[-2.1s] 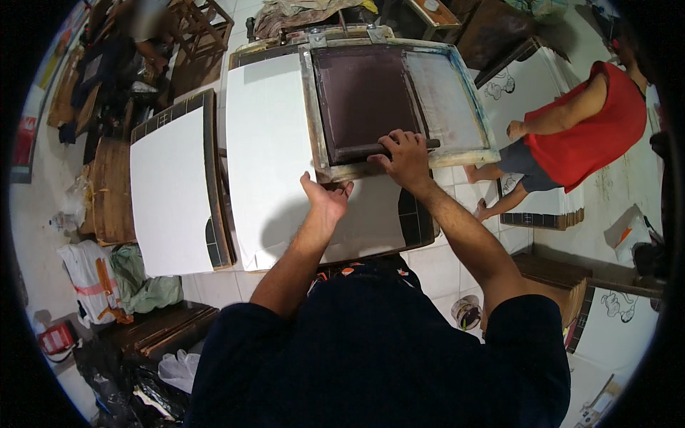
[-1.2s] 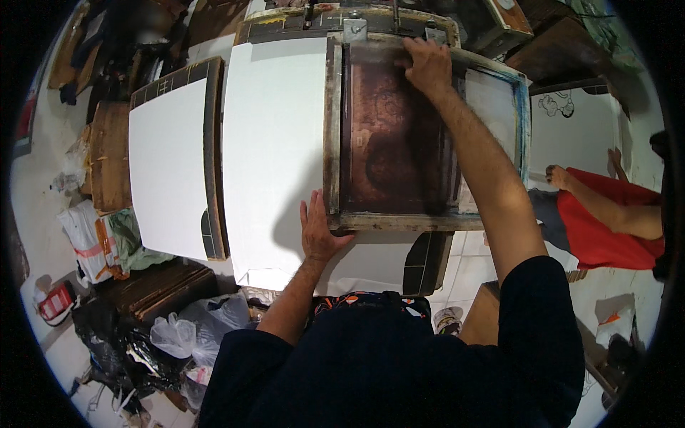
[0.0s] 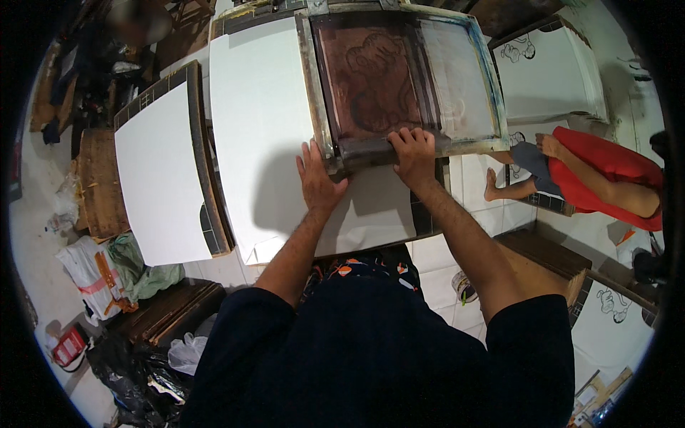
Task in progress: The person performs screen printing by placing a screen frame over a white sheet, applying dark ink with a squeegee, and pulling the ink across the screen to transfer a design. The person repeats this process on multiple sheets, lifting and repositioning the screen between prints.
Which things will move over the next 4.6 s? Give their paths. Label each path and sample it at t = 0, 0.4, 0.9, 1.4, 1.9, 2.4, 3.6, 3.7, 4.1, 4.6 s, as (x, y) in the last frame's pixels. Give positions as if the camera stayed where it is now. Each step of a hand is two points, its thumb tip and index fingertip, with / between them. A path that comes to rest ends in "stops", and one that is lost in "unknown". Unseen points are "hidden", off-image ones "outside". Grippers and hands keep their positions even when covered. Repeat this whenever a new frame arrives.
wooden screen printing frame: (401, 83) (403, 83) (400, 81) (403, 80) outside outside outside outside outside hidden
dark wooden squeegee: (394, 146) (398, 122) (375, 22) (399, 143) outside hidden hidden hidden hidden hidden
board with white sheet: (169, 171) (169, 171) (169, 171) (169, 171) (169, 171) (168, 170) (302, 150) (307, 147) (327, 130) (328, 126)
left hand: (345, 176)/(312, 143) (343, 173)/(309, 141) (343, 181)/(310, 149) (344, 176)/(311, 144) (249, 60)/(221, 33) (232, 223)/(216, 209) (248, 215)/(223, 212) (236, 223)/(221, 223) (251, 210)/(229, 211) (249, 199)/(225, 205)
right hand: (396, 159)/(391, 139) (398, 135)/(390, 115) (371, 30)/(365, 13) (402, 150)/(396, 131) outside unknown

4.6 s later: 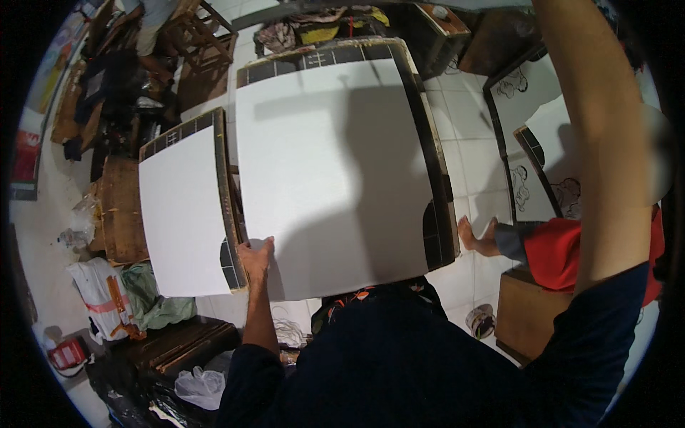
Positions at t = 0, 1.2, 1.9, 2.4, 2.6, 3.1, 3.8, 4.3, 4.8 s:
wooden screen printing frame: hidden (405, 128) (405, 128) (405, 128) (405, 128) (409, 131) (405, 129) (408, 124) (408, 14)
dark wooden squeegee: hidden (403, 171) (379, 94) (379, 88) (394, 151) (405, 170) (378, 66) (403, 188) outside
board with white sheet: (342, 173) (328, 173) stops
left hand: (270, 239)/(246, 244) (364, 220)/(333, 189) (367, 232)/(332, 197) (366, 230)/(333, 195) (363, 225)/(333, 191) (360, 215)/(329, 186) (357, 223)/(328, 195) (367, 207)/(330, 177) (243, 175)/(218, 165)

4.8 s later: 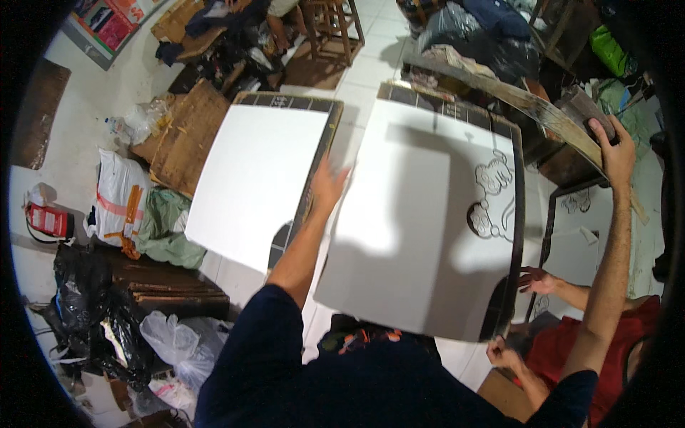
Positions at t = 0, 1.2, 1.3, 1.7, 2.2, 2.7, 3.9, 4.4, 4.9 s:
wooden screen printing frame: (541, 116) (572, 108) (574, 110) (581, 112) (587, 115) (572, 136) (493, 209) stops
dark wooden squeegee: (586, 113) (589, 72) (588, 73) (584, 80) (580, 90) (574, 101) (489, 185) (488, 174) (488, 177)
board with white sheet: (265, 180) (384, 224) (396, 227) (414, 221) (422, 220) stops
left hand: (352, 177)/(330, 154) (400, 274)/(398, 253) (343, 258)/(325, 238) (331, 255)/(309, 247) (339, 250)/(308, 240) (400, 219)/(376, 195) (427, 274)/(418, 236) stops
right hand: (593, 122)/(608, 117) (592, 88)/(607, 80) (592, 88)/(604, 83) (593, 69)/(603, 83) (591, 44)/(601, 60) (576, 115)/(593, 106) (486, 194)/(488, 180) (488, 174)/(488, 164) (485, 186)/(488, 168)

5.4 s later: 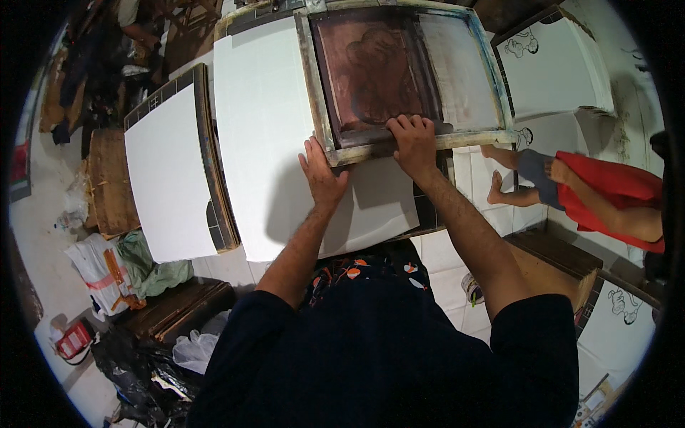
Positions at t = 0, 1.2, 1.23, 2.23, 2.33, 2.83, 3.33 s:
wooden screen printing frame: (405, 81) (401, 79) (402, 78) outside outside outside outside
dark wooden squeegee: (394, 132) (390, 94) (394, 112) hidden hidden hidden hidden
board with white sheet: (178, 169) (178, 169) (178, 169) (180, 167) (182, 168) (173, 168) (266, 156)
left hand: (346, 168)/(313, 138) (343, 179)/(314, 151) (343, 177)/(313, 149) (241, 224)/(225, 210) (242, 229)/(226, 212) (228, 212)/(222, 179) (374, 212)/(374, 182)
right hand: (398, 145)/(391, 126) (389, 89)/(383, 71) (397, 112)/(389, 93) unknown

